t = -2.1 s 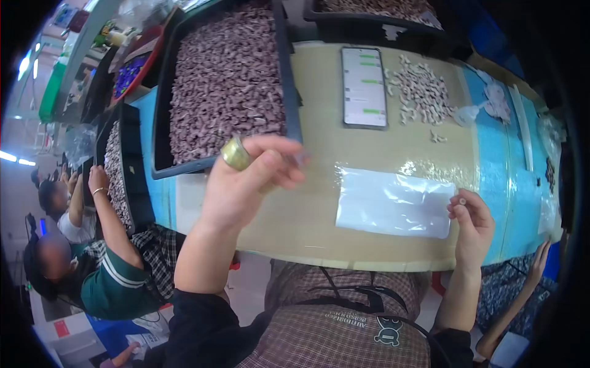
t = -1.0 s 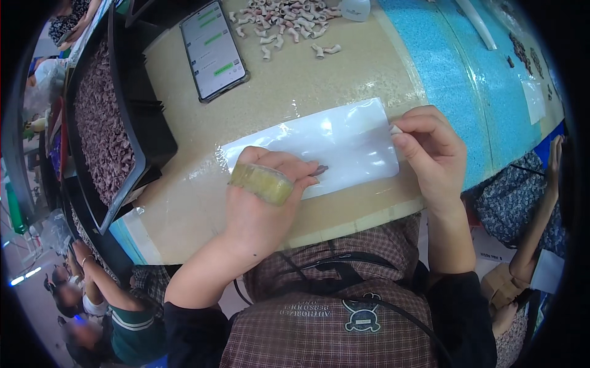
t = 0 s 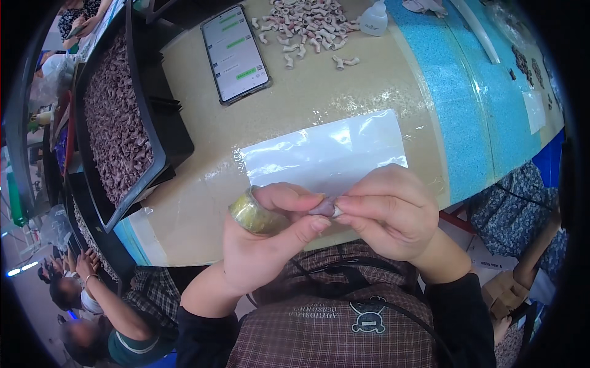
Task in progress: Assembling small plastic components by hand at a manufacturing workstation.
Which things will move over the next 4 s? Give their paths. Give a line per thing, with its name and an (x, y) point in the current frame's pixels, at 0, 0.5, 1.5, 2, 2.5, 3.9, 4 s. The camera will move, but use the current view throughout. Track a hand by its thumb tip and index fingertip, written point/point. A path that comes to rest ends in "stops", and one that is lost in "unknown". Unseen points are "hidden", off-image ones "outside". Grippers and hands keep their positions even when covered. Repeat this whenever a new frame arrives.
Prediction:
small purple plastic component: (324, 208) (327, 207) hidden hidden hidden (466, 123) (459, 123)
left hand: (318, 226)/(315, 204) (322, 226)/(315, 201) (396, 190)/(394, 156) (457, 301)/(461, 251) (433, 348)/(457, 328) (334, 242)/(339, 236) (341, 232)/(348, 222)
right hand: (343, 216)/(343, 202) (345, 223)/(346, 199) (448, 276)/(447, 265) (468, 336)/(471, 330) (454, 365)/(455, 362) (476, 137)/(480, 132) (474, 138)/(480, 133)

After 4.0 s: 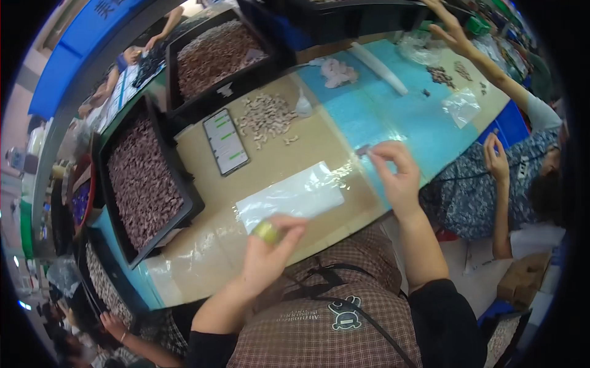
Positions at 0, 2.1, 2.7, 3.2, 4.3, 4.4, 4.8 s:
small purple plastic component: (362, 151) (414, 174) (437, 143) (413, 145) (422, 173) (419, 174) (410, 170)
small white curved plastic component: hidden (423, 180) (443, 147) (415, 151) (415, 174) (411, 175) (406, 173)
left hand: (300, 232)/(303, 225) (413, 179)/(414, 165) (437, 140)/(435, 133) (415, 143)/(414, 138) (422, 174)/(420, 168) (420, 175)/(418, 169) (406, 168)/(405, 163)
right hand: (376, 155)/(379, 150) (424, 189)/(429, 178) (394, 199)/(398, 190) (388, 177)/(388, 174) (391, 178)/(396, 181) (388, 178)/(394, 179) (385, 178)/(390, 178)

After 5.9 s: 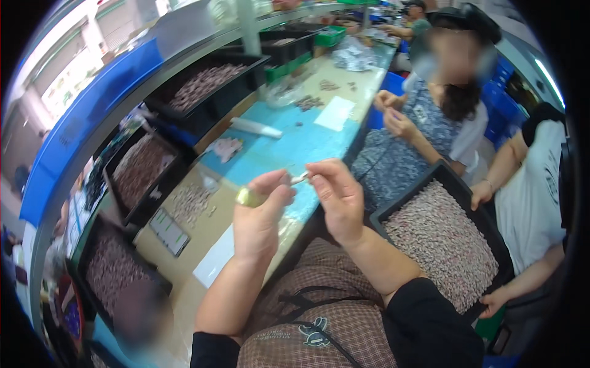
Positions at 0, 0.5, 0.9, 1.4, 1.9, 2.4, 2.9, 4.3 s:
small purple plastic component: (289, 181) (271, 182) (268, 199) (290, 216) (292, 222) (291, 224) (280, 206) hidden
small white curved plastic component: (299, 178) (278, 186) (273, 195) (296, 218) (298, 224) (298, 226) (287, 205) hidden
left hand: (273, 191)/(270, 177) (266, 189)/(268, 178) (261, 199)/(263, 191) (285, 218)/(286, 214) (288, 223)/(288, 217) (287, 225)/(287, 218) (273, 211)/(273, 202) (374, 74)/(334, 45)
right hand: (304, 184)/(300, 171) (288, 191)/(286, 185) (301, 197)/(288, 195) (288, 245)/(290, 249) (290, 247)/(292, 248) (289, 247)/(292, 246) (297, 255)/(300, 252) (327, 271)/(329, 268)

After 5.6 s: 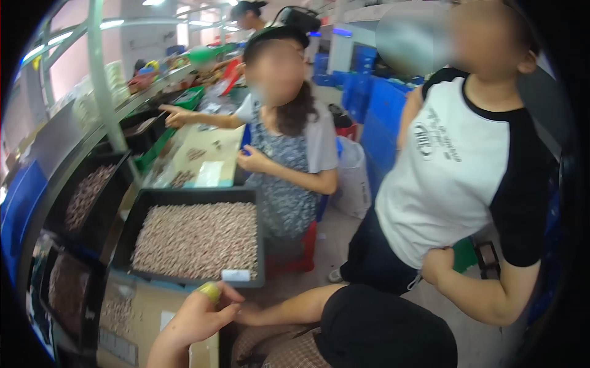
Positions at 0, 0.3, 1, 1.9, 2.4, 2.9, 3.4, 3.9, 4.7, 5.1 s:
small purple plastic component: hidden (232, 326) hidden (174, 256) (145, 266) (124, 271) (114, 256) (108, 247) (144, 233) (161, 226)
small white curved plastic component: hidden (242, 333) hidden (179, 258) (153, 267) (132, 273) (120, 256) (115, 246) hidden hidden
black tray of white and pink components: (194, 239) (194, 239) (194, 239) (194, 239) (184, 245) (178, 243) (189, 241) (239, 221) (293, 248) (293, 248)
left hand: (240, 309)/(238, 303) (239, 328)/(236, 322) (188, 290)/(187, 283) (170, 253)/(174, 248) (144, 263)/(148, 259) (126, 271)/(130, 268) (114, 256)/(116, 254) (113, 247)/(117, 242) (165, 219)/(166, 221) (158, 232)/(166, 226)
right hand: (227, 317)/(226, 312) (225, 320)/(227, 315) (230, 313)/(231, 310) (242, 295)/(243, 301) (252, 217)/(243, 225) (256, 225)/(248, 229) (264, 221)/(258, 227) (321, 211)/(316, 222) (290, 312)/(295, 318) (287, 317)/(293, 322)

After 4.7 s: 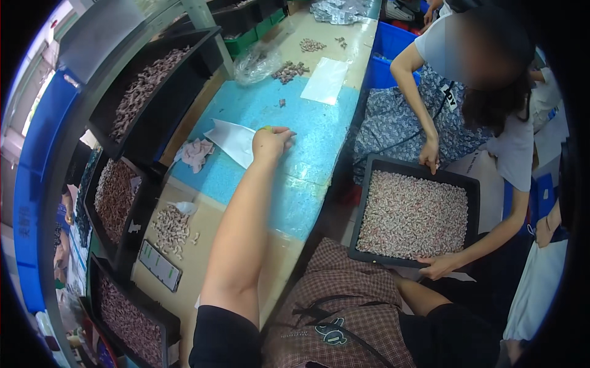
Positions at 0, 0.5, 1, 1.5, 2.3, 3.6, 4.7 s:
small purple plastic component: (267, 161) (288, 149) stops
left hand: (291, 132)/(290, 133) (277, 149)/(290, 143) (302, 157)/(294, 130) (338, 271)/(325, 257) (324, 326)/(316, 310) (297, 336)/(296, 317) (325, 305)/(323, 280)
right hand: (374, 275)/(374, 282) (367, 277)/(368, 282) (363, 271)/(363, 273) (369, 272)/(367, 273) (365, 256)/(365, 256) (372, 244)/(371, 227) (365, 268)/(355, 258)

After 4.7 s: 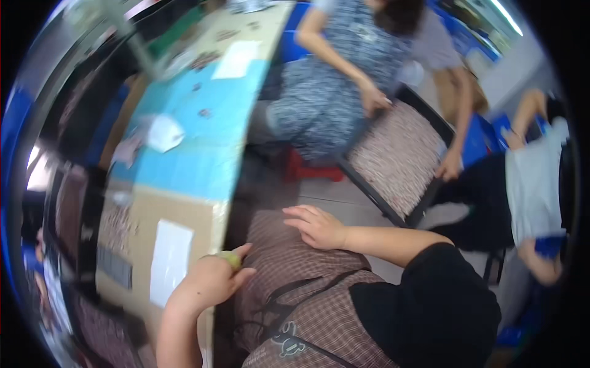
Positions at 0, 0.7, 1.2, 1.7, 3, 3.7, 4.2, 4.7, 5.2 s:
black tray of white and pink components: (396, 156) (396, 156) (396, 156) (356, 197) (360, 205) (360, 215) (361, 222) (363, 220) (354, 219)
left hand: (257, 271)/(251, 245) (125, 327)/(120, 319) (148, 334)/(146, 327) (181, 303)/(182, 297) (253, 285)/(256, 279) (244, 285)/(242, 276) (249, 282)/(251, 276) (256, 279)/(258, 273) (264, 278)/(265, 272)
right hand: (307, 231)/(291, 220) (147, 239)/(135, 237) (224, 147)/(224, 149) (360, 230)/(353, 233) (385, 231)/(381, 228) (379, 225)/(374, 223) (371, 250)/(366, 244) (367, 251)/(364, 244) (354, 248)/(353, 246)

